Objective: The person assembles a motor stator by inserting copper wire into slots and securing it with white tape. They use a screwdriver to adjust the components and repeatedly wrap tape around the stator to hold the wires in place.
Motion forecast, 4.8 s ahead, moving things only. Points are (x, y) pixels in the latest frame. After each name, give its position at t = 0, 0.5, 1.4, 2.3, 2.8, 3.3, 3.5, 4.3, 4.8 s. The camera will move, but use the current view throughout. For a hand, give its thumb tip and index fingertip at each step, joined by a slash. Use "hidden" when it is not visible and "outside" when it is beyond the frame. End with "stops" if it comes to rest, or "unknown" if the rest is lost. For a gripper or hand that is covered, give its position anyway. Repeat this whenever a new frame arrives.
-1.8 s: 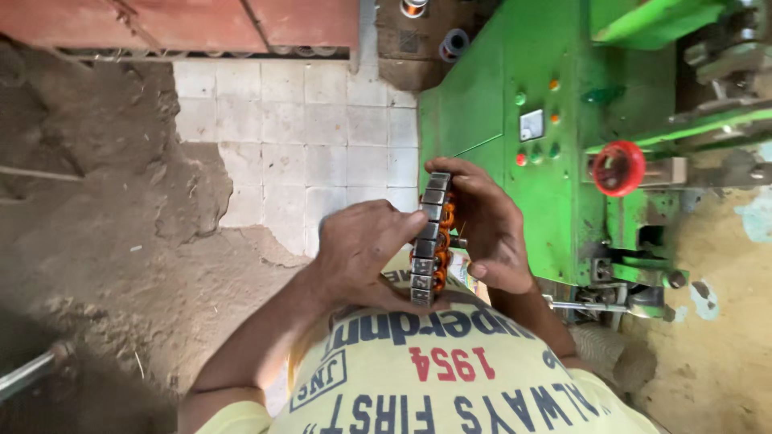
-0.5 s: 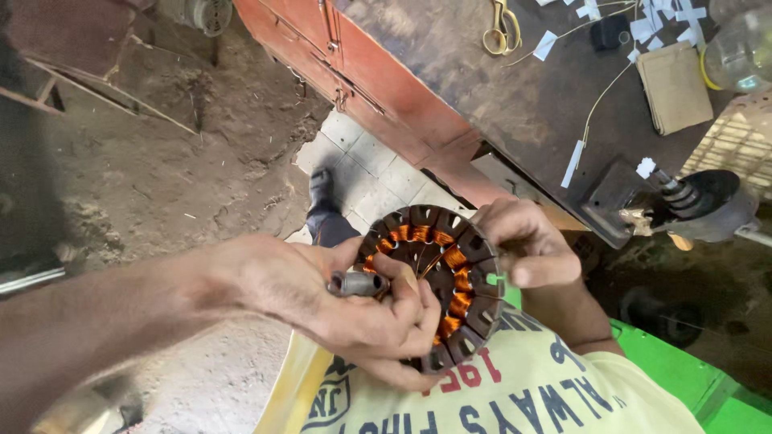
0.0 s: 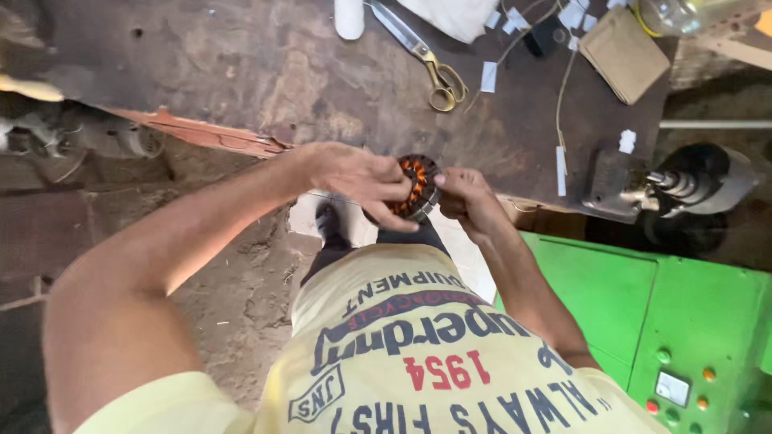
motor stator with copper windings and shaft: (410, 189) (406, 166) (355, 164) (376, 231) (376, 231) (408, 264) (410, 267) (378, 225) (384, 201)
left hand: (393, 185)/(423, 235) (372, 175)/(419, 148) (338, 174)/(354, 148) (200, 273)/(198, 266) (330, 283)/(325, 280) (402, 293)/(398, 288) (418, 298)/(415, 294) (304, 272)/(289, 253) (371, 185)/(376, 167)
right hand: (441, 181)/(456, 194) (438, 154)/(451, 169) (389, 178)/(379, 174) (409, 167)/(406, 165) (360, 272)/(358, 268) (359, 265)/(355, 247) (364, 264)/(364, 258) (342, 251)/(315, 227) (421, 181)/(421, 160)

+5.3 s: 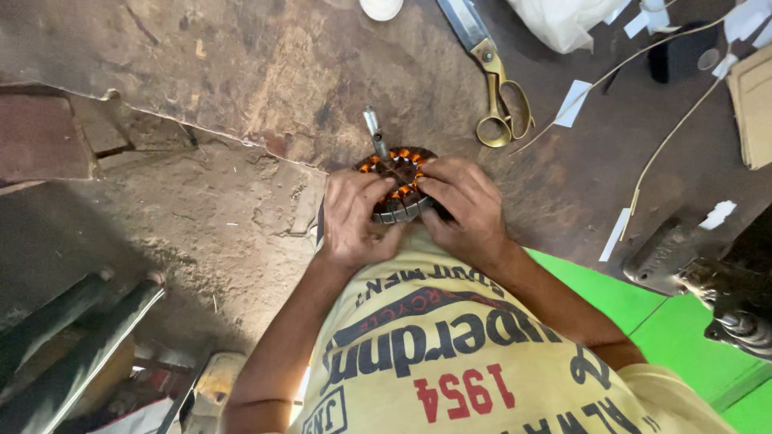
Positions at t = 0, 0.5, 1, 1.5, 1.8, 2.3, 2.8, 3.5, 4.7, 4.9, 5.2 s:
motor stator with copper windings and shaft: (397, 182) (417, 190) (414, 189) (422, 174) (424, 175) (426, 129) (441, 89) (451, 92) (455, 99) (460, 98) (461, 100)
left hand: (405, 214)/(392, 179) (409, 206)/(393, 165) (403, 212)/(391, 172) (411, 189)/(390, 165) (417, 187)/(392, 162) (413, 157)/(386, 133) (429, 131)/(408, 83) (434, 130)/(410, 76) (435, 139)/(414, 93) stops
right hand: (421, 205)/(420, 180) (440, 238)/(439, 230) (455, 232)/(454, 229) (472, 188)/(472, 182) (472, 169)/(473, 168) (457, 163)/(462, 161) (483, 76)/(487, 73) (494, 77)/(494, 79) (491, 99)/(498, 89) (499, 105)/(504, 102) (503, 109)/(505, 108)

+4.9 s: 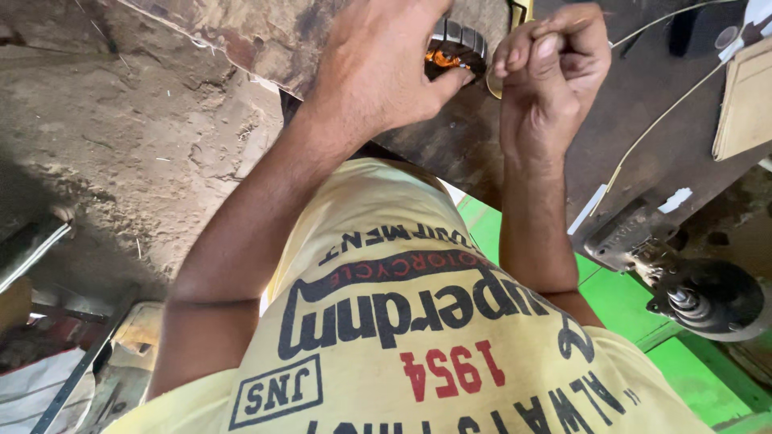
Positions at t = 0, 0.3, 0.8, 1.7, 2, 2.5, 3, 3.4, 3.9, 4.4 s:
motor stator with copper windings and shaft: (451, 49) (453, 52) (447, 59) (405, 132) (409, 134) (411, 129) (373, 90) (386, 73) (380, 58) (382, 31)
left hand: (464, 74)/(450, 9) (463, 75)/(450, 9) (443, 89)/(465, 62) (416, 171)/(419, 155) (418, 169)/(423, 152) (417, 165)/(426, 142) (389, 108)/(366, 82) (380, 84)/(402, 38) (362, 92)/outside (319, 65)/outside
right hand: (548, 40)/(546, 41) (545, 48)/(542, 50) (551, 68)/(542, 70) (444, 235)/(443, 232) (506, 173)/(500, 171) (451, 78)/(449, 73) (528, 36)/outside (543, 156)/(559, 143) (449, 232)/(466, 218) (429, 340)/(445, 330)

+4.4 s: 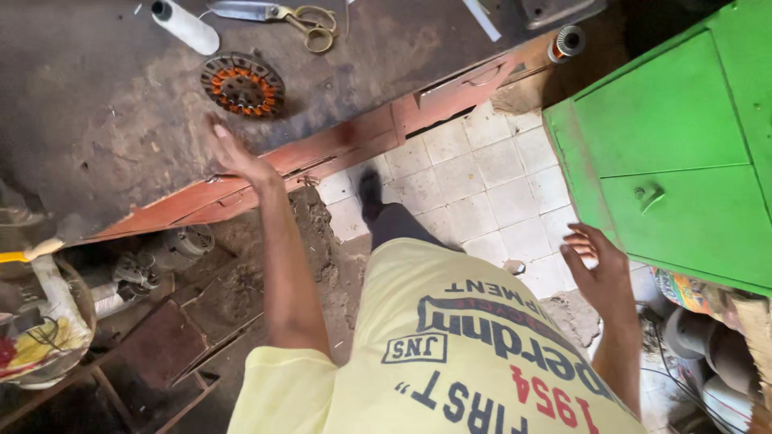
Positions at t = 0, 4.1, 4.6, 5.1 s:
right hand: (566, 248)/(572, 226) outside outside outside

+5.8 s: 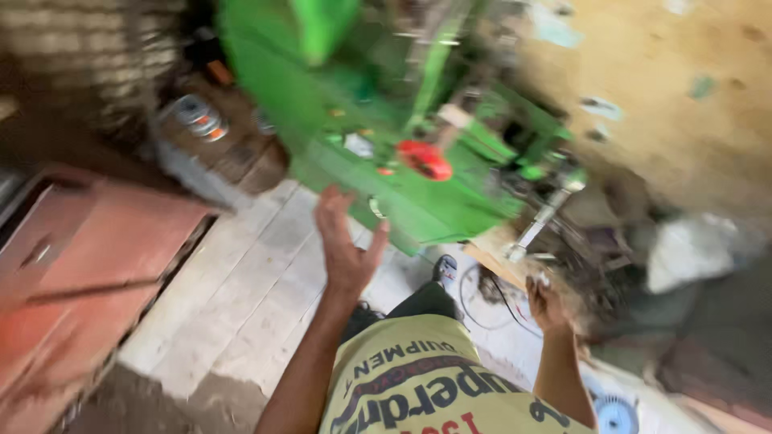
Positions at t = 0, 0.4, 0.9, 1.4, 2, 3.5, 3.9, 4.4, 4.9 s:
bunch of small white paper pieces: (542, 280) (244, 262) outside outside stops
left hand: (383, 228)/(352, 198) (224, 331)/(209, 321) (5, 403)/outside outside outside outside outside outside outside
right hand: (536, 270)/(531, 262) (255, 250)/(254, 256) outside outside outside outside outside outside outside

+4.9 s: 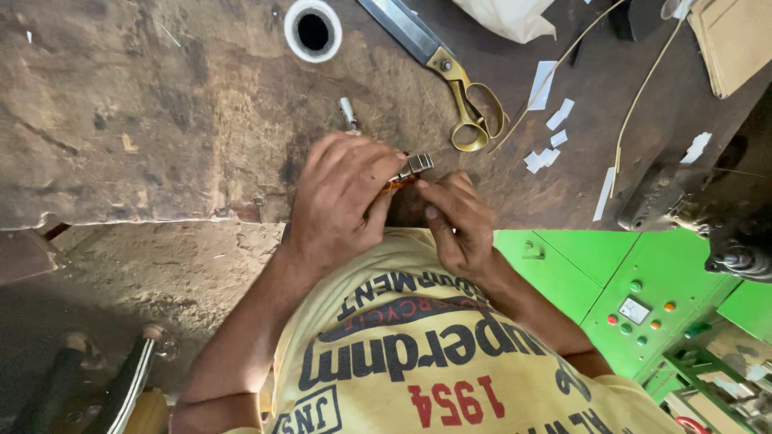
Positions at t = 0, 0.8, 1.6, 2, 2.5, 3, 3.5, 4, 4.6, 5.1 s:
motor stator with copper windings and shaft: (401, 172) (389, 173) (385, 180) (390, 180) (395, 184) (397, 185) (397, 183) (396, 186) (395, 178) (397, 175)
left hand: (390, 187)/(400, 157) (385, 185)/(371, 174) (379, 192)/(388, 140) (384, 191)/(391, 148) (388, 197)/(399, 150) (387, 199)/(402, 153) (400, 203)/(396, 202) (391, 208)/(396, 205) (390, 196)/(393, 195) (398, 194)/(399, 192)
right hand: (431, 205)/(424, 185) (424, 206)/(425, 182) (421, 268)/(420, 263) (418, 273)/(424, 264) (428, 282)/(426, 271) (419, 282)/(424, 269) (456, 216)/(440, 201) (418, 203)/(409, 193) (450, 207)/(443, 203) (452, 184)/(454, 180)

